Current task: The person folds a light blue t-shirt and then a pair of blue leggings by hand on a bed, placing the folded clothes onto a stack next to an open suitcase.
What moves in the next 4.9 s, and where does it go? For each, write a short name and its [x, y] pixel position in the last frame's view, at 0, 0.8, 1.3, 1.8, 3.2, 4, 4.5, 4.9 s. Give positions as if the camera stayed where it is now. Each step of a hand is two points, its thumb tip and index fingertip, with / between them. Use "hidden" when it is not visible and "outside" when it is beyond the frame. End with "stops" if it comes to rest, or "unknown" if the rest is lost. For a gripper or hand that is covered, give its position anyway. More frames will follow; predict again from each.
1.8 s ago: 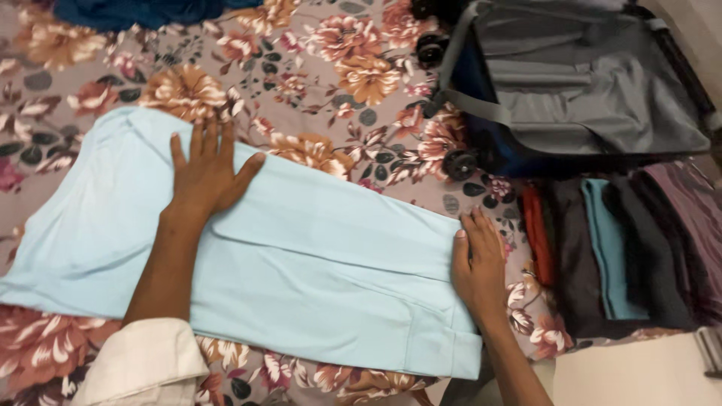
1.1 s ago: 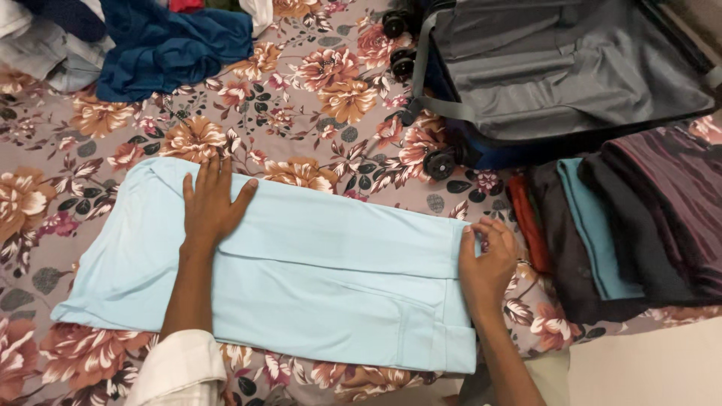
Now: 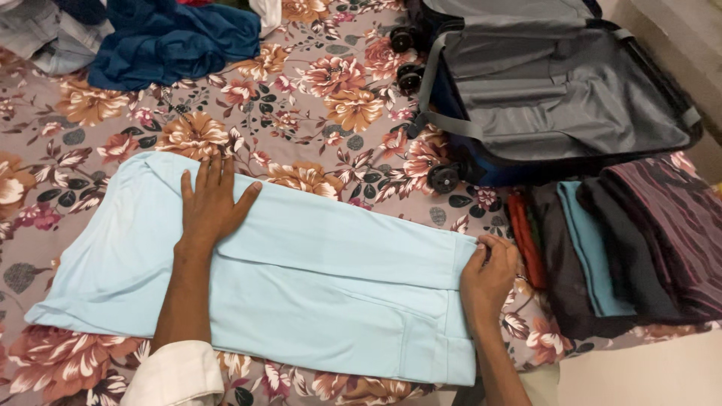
light blue t-shirt: [259, 271] [264, 273] [264, 272] [267, 276] [265, 272] [238, 270] [227, 281] [242, 277]
left hand: [258, 187]/[225, 155] [306, 240]/[272, 199] [411, 373]/[419, 375] [429, 366]/[448, 361] [417, 352]/[431, 344] [385, 341]/[402, 339] [330, 372]/[331, 359] [349, 365]/[332, 352]
right hand: [482, 247]/[482, 239] [469, 242]/[472, 230] [459, 242]/[462, 231] [450, 242]/[464, 232] [462, 243]/[456, 240] [409, 205]/[412, 208] [383, 209]/[388, 199] [358, 218]/[357, 194]

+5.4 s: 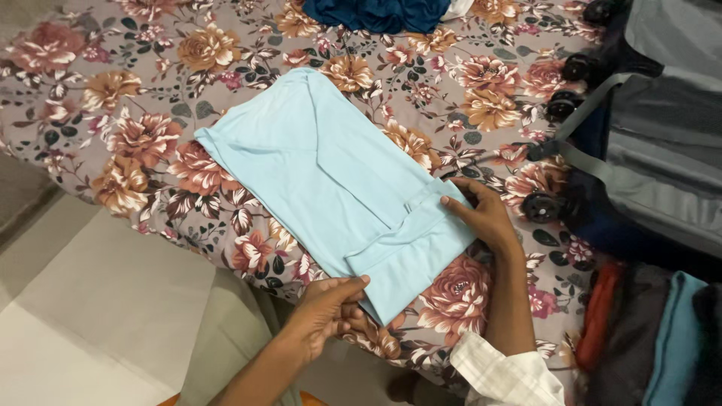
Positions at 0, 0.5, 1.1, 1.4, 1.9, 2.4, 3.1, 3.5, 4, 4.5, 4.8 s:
left hand: [363, 280]/[360, 292] [364, 263]/[357, 269] [350, 261]/[351, 269] [352, 263]/[352, 267] [367, 277]/[361, 262] [416, 333]/[418, 314] [388, 283]/[372, 265] [393, 279]/[367, 274] [371, 267]/[358, 276] [367, 269]/[360, 265] [363, 272]/[356, 259]
right hand: [443, 202]/[449, 184] [451, 198]/[451, 187] [447, 193]/[450, 189] [444, 201]/[450, 185] [464, 202]/[461, 196] [501, 204]/[493, 197] [484, 199]/[478, 191] [482, 202]/[477, 194] [470, 192]/[466, 190] [480, 192]/[473, 186] [492, 194]/[483, 185]

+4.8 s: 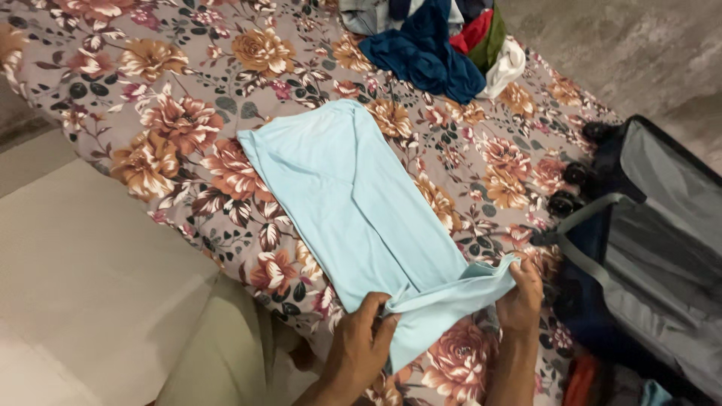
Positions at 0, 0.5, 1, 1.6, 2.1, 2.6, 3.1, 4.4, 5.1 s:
light blue t-shirt: [368, 226] [352, 207] [341, 202] [355, 201] [355, 209] [355, 203] stops
left hand: [395, 316]/[388, 301] [356, 249]/[348, 241] [328, 220]/[319, 218] [324, 219]/[321, 210] [317, 223]/[315, 218] [307, 216]/[304, 213] [309, 218]/[306, 213] [357, 266]/[341, 218] [330, 234]/[315, 208]
right hand: [516, 266]/[508, 255] [456, 194]/[450, 190] [421, 177]/[417, 178] [416, 172]/[419, 169] [415, 190]/[419, 184] [425, 173]/[427, 164] [379, 193]/[385, 171] [463, 193]/[447, 188] [457, 235]/[460, 224]

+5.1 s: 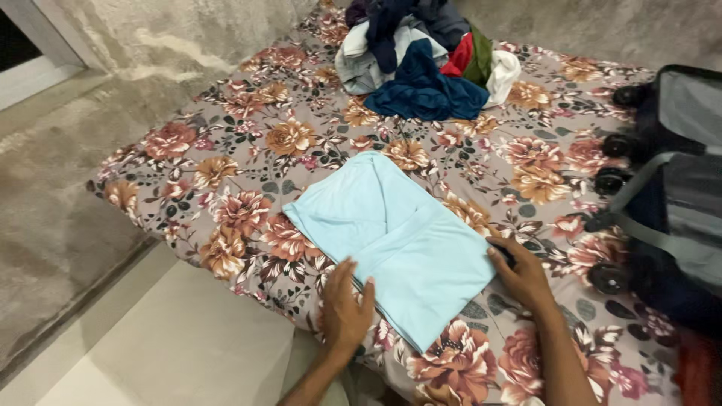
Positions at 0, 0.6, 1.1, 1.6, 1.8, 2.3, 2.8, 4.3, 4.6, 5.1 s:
light blue t-shirt: [389, 246] [391, 242] [378, 236] [375, 239] [376, 240] [404, 252] [421, 264] [424, 261] stops
left hand: [368, 281]/[350, 261] [296, 208]/[284, 211] [288, 208]/[279, 206] [288, 208]/[281, 204] [292, 206]/[285, 199] [381, 279]/[378, 267] [406, 330]/[408, 321] [428, 326]/[428, 317] [427, 329]/[428, 317] [425, 331]/[427, 320]
right hand: [490, 252]/[491, 240] [491, 253]/[490, 243] [425, 185]/[432, 177] [356, 155]/[352, 149] [371, 156]/[368, 149] [464, 214]/[463, 203] [495, 252]/[492, 245] [487, 253]/[486, 247] [491, 248]/[485, 255] [496, 253]/[497, 236]

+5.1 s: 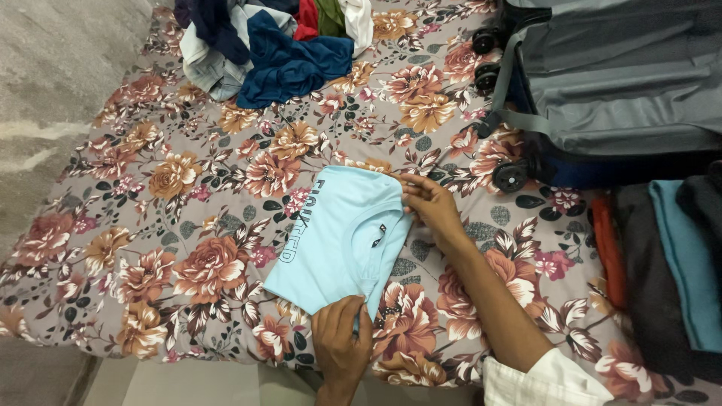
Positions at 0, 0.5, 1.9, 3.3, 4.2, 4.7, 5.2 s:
light blue t-shirt: [340, 238] [337, 240] [339, 247] [348, 241] [368, 274] [384, 350] [458, 352]
left hand: [363, 309]/[359, 298] [364, 307]/[358, 295] [289, 301]/[262, 285] [296, 258]/[299, 257] [313, 238]/[327, 228] [297, 348]/[318, 326] [329, 361]/[342, 337]
right hand: [405, 196]/[402, 178] [397, 201]/[403, 193] [406, 201]/[419, 193] [424, 264]/[436, 243] [368, 310]/[349, 300] [405, 306]/[377, 296] [510, 323]/[471, 308]

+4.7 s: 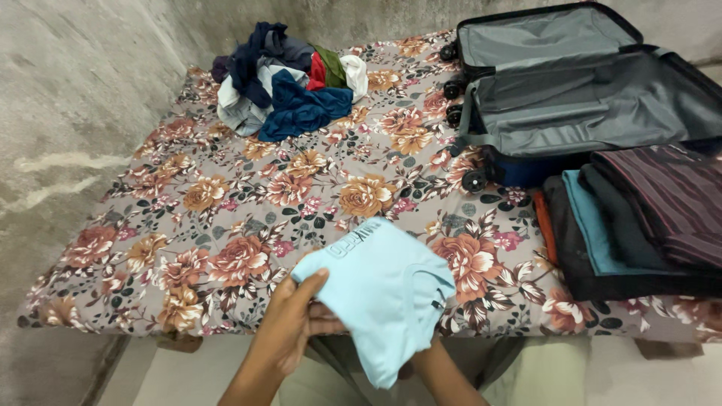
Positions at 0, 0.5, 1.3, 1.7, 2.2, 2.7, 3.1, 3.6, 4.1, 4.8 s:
light blue t-shirt: [381, 291] [434, 290] [685, 200] [687, 205] [678, 197] [669, 203] stops
left hand: [323, 271]/[335, 268] [343, 290]/[351, 282] [559, 162]/[564, 163] [590, 158]/[591, 161] [609, 187]/[600, 199] [618, 219]/[609, 227] [556, 235]/[556, 236] [438, 206]/[438, 208] [446, 214]/[445, 212] [444, 216]/[445, 213]
right hand: [397, 275]/[375, 270] [475, 281]/[446, 274] outside/[711, 175] outside outside [692, 192]/[705, 165] [697, 191]/[708, 165] [715, 222]/[715, 190] outside [465, 207]/[464, 208]

